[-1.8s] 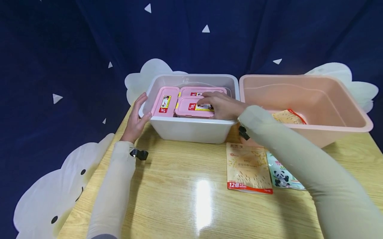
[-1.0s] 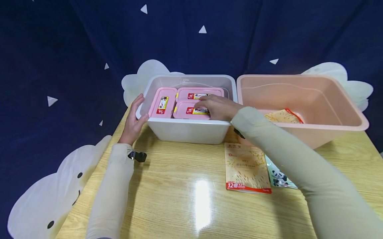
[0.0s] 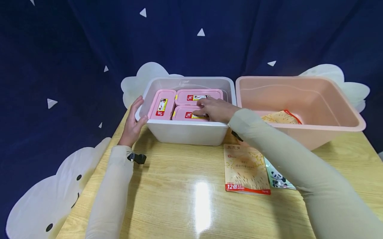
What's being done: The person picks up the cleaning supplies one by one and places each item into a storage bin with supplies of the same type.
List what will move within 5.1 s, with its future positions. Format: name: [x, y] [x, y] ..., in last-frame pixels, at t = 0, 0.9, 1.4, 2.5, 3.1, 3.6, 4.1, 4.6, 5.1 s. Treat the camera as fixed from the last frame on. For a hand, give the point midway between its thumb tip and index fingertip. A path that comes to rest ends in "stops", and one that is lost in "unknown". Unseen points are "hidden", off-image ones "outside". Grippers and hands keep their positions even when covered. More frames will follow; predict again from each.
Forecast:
left hand: [147, 108] [147, 107] [147, 107] [145, 105] [156, 124] [208, 147] [223, 153] [233, 156] [230, 156]
right hand: [200, 116] [199, 115] [215, 108] [273, 130] [292, 127] [318, 108] [347, 105] [350, 106] [348, 108]

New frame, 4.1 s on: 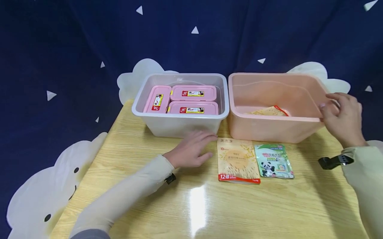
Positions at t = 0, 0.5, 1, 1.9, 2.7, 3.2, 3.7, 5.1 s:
left hand: [216, 145] [225, 148] [223, 148] [223, 143] [229, 146] [230, 148] [231, 149] [234, 148]

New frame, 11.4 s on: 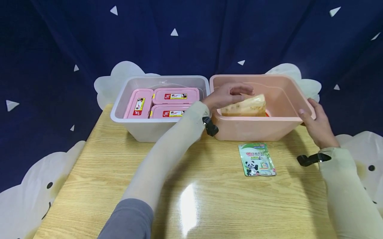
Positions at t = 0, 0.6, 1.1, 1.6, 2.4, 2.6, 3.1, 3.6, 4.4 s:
green pouch with panda print: [257, 159] [257, 159] [257, 159] [257, 159] [257, 160] [256, 160] [257, 160] [259, 165] [266, 175]
left hand: [250, 94] [250, 109] [252, 145] [249, 154] [249, 151] [247, 151] [246, 150] [245, 149] [255, 156]

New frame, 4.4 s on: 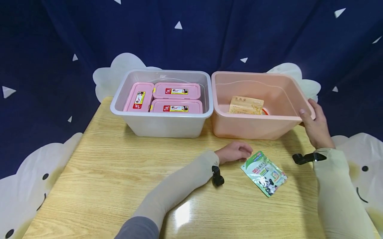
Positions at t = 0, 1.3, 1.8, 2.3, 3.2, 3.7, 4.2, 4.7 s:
green pouch with panda print: [264, 173] [259, 169] [258, 168] [253, 169] [235, 155] [226, 139] [226, 118] [232, 90]
left hand: [253, 154] [251, 156] [251, 155] [247, 157] [229, 145] [218, 129] [214, 106] [221, 79]

